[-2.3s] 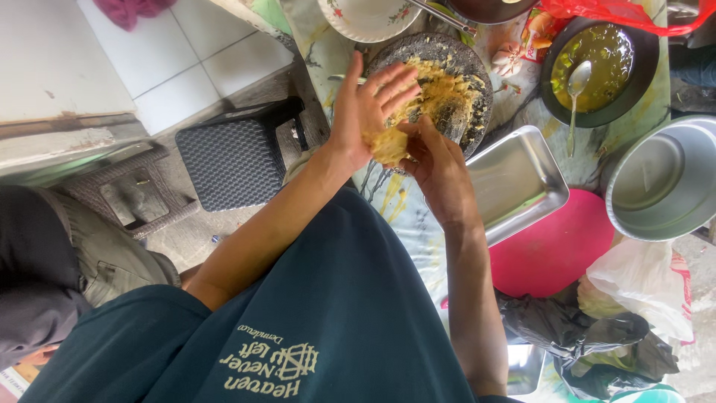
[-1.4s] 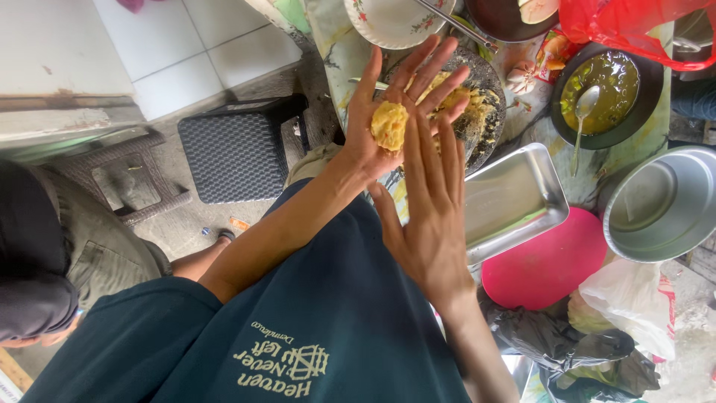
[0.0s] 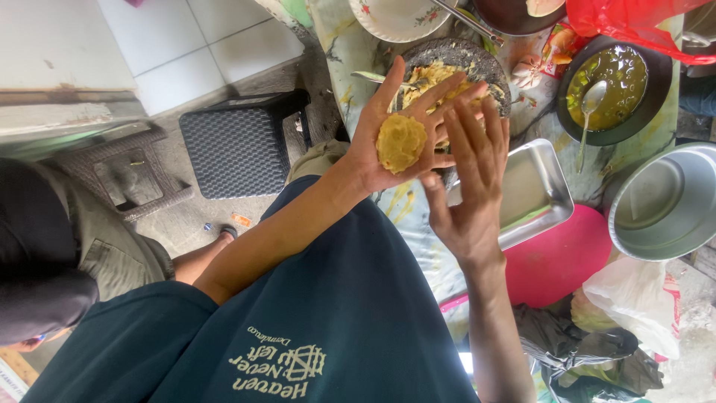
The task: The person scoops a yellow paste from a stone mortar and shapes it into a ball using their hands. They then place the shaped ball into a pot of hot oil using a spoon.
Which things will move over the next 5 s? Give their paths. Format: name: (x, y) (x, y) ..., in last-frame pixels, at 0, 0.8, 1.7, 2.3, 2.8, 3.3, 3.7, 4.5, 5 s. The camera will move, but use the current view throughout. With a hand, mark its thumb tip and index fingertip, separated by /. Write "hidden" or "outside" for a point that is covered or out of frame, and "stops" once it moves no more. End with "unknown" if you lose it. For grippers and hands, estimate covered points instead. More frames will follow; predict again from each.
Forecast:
yellow paste patty: (401, 142) (401, 144) (405, 148) (406, 157) (399, 163) (403, 158) (410, 145) (393, 107) (401, 121)
left hand: (393, 61)/(467, 72) (396, 61)/(473, 69) (371, 71)/(421, 85) (384, 74)/(418, 96) (383, 79)/(406, 101) (393, 85)/(412, 98) (367, 71)/(399, 76) (378, 72)/(424, 78) (375, 57)/(433, 49)
right hand: (416, 165)/(444, 108) (394, 189)/(411, 124) (392, 172)/(414, 110) (391, 178)/(402, 134) (389, 178)/(399, 146) (418, 150)/(409, 142) (444, 129)/(419, 129) (375, 172)/(390, 126) (372, 195)/(388, 154)

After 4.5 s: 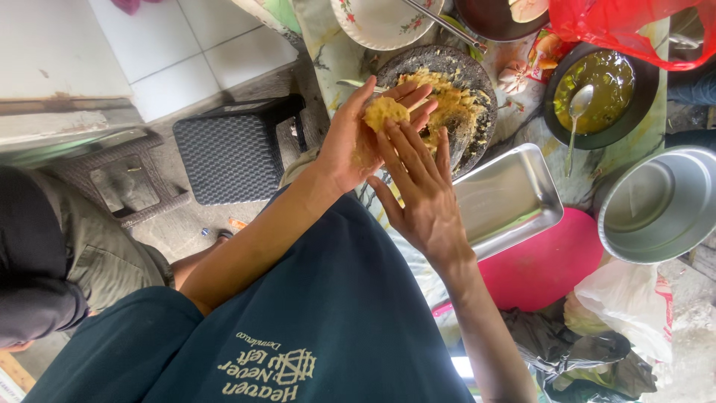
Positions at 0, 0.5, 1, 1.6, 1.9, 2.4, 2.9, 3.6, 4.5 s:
yellow paste patty: (385, 113) (392, 127) (399, 123) (370, 123) (374, 128) (381, 142) (394, 138) (398, 147) (550, 123)
left hand: (369, 80)/(415, 84) (365, 65)/(421, 57) (348, 63)/(411, 38) (332, 57)/(402, 32) (332, 54)/(406, 30) (360, 61)/(440, 54) (357, 60)/(432, 51) (360, 69)/(391, 75) (363, 56)/(388, 59)
right hand: (368, 177)/(381, 131) (365, 199)/(378, 159) (395, 131)/(421, 112) (356, 172)/(375, 120) (344, 192)/(368, 128) (373, 164)/(382, 111) (391, 162)/(437, 104) (381, 161)/(396, 127) (550, 123)/(560, 115)

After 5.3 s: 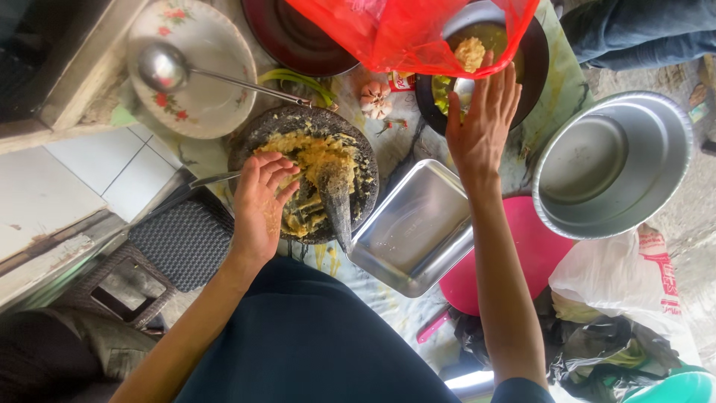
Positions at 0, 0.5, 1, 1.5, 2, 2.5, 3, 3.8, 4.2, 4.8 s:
yellow paste patty: (470, 54) (470, 54) (470, 54) (470, 54) (470, 54) (470, 54) (470, 54) (470, 54) (475, 63) (471, 73)
metal tablespoon: (463, 95) (463, 95) (482, 120) (478, 122) (498, 113) (513, 112) (523, 107) (538, 102) (500, 76) (492, 111)
left hand: (249, 162)/(277, 156) (270, 156)/(292, 152) (265, 163)/(286, 159) (263, 164)/(284, 160) (260, 162)/(281, 159) (257, 163)/(278, 159) (257, 164)/(277, 160) (252, 164)/(272, 160) stops
right hand: (455, 91)/(491, 58) (481, 112)/(488, 105) (488, 130)/(491, 133) (489, 132)/(490, 135) (509, 116)/(508, 117) (521, 117)/(520, 119) (528, 123)/(527, 130) (539, 112)/(542, 116) (504, 85)/(509, 87) (499, 120)/(497, 124)

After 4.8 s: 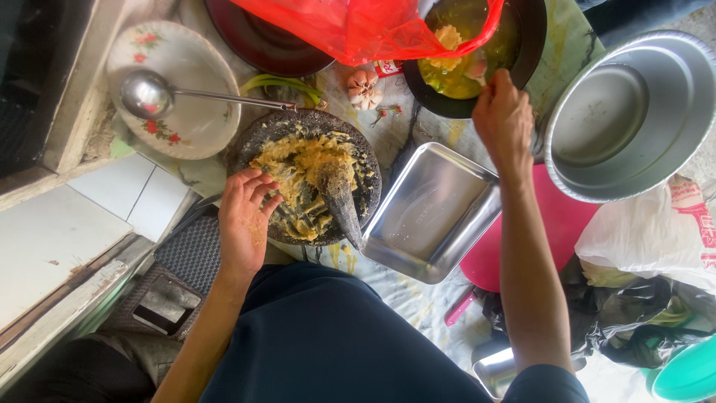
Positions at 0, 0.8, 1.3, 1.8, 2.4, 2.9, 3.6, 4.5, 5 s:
yellow paste patty: (447, 43) (446, 37) (436, 37) (441, 40) (441, 35) (446, 65) (441, 72) (463, 55) (452, 45)
metal tablespoon: (481, 78) (473, 70) (448, 81) (462, 66) (448, 77) (495, 82) (472, 82) (486, 83) (461, 68)
left hand: (234, 183)/(257, 176) (236, 184)/(257, 177) (236, 186)/(257, 178) (239, 184)/(260, 178) (241, 186)/(262, 178) (241, 186)/(262, 179) (136, 394)/(128, 335) outside (150, 252)/(146, 240)
right hand: (491, 86)/(489, 90) (475, 78)/(477, 84) (453, 90)/(455, 94) (467, 80)/(469, 85) (452, 86)/(452, 91) (500, 92)/(501, 101) (478, 90)/(483, 91) (497, 94)/(499, 93) (471, 81)/(474, 82)

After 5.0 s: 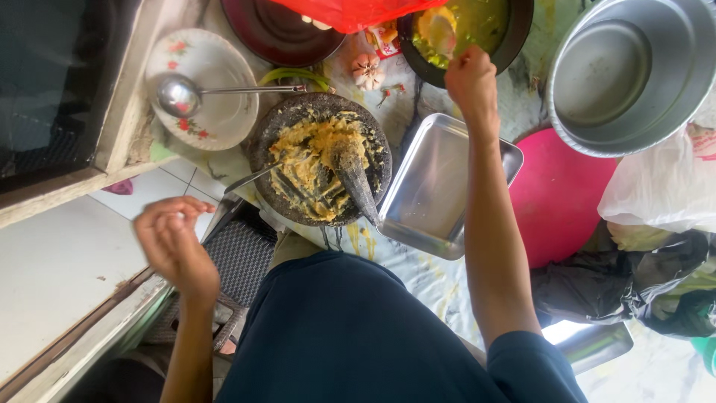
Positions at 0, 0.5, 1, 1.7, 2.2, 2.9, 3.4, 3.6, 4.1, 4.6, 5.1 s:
yellow paste patty: (436, 26) (450, 10) (451, 24) (447, 27) (465, 29) (442, 30) stops
metal tablespoon: (449, 50) (437, 34) (479, 48) (448, 40) (475, 57) (491, 35) (485, 28) (496, 20) (482, 43) (475, 54) (504, 54)
left hand: (179, 213)/(176, 202) (227, 285)/(231, 285) (219, 288)/(227, 286) (222, 282)/(229, 280) (221, 279)/(229, 276) (223, 282)/(229, 279) (223, 279)/(230, 276) (222, 280)/(229, 278) (223, 278)/(230, 276) (223, 278)/(231, 275) (226, 284)/(234, 281)
right hand: (459, 61)/(462, 62) (453, 35)/(462, 37) (486, 55)/(494, 62) (469, 50)/(469, 46) (487, 65)/(489, 64) (493, 51)/(490, 54) (493, 47)/(501, 36) (496, 36)/(502, 37) (498, 55)/(503, 59) (489, 66)/(496, 76) (510, 70)/(523, 64)

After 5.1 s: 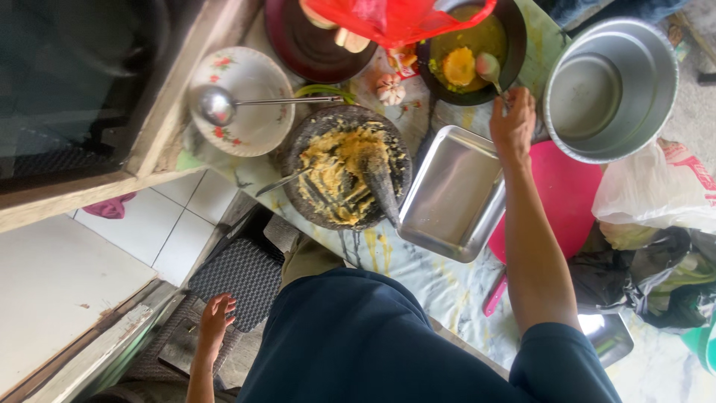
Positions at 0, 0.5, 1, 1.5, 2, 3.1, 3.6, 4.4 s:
metal tablespoon: (497, 86) (486, 68) stops
thin paste-covered metal spoon: (285, 179) (285, 179) (285, 179) (285, 179) (280, 187) (252, 176) (258, 184) (237, 201)
left hand: (227, 297)/(234, 295) (224, 286)/(230, 274) (158, 286)/(221, 251) (250, 233)/(238, 220) (269, 204)/(265, 192) (246, 195)/(246, 193) (255, 204)/(249, 197) (236, 181)/(270, 157)
right hand: (500, 100)/(511, 96) (474, 171)/(481, 161) (412, 261)/(412, 250) (332, 237)/(334, 218) (319, 217)/(324, 201) (302, 206)/(306, 182) (324, 211)/(304, 187) (280, 201)/(288, 159)

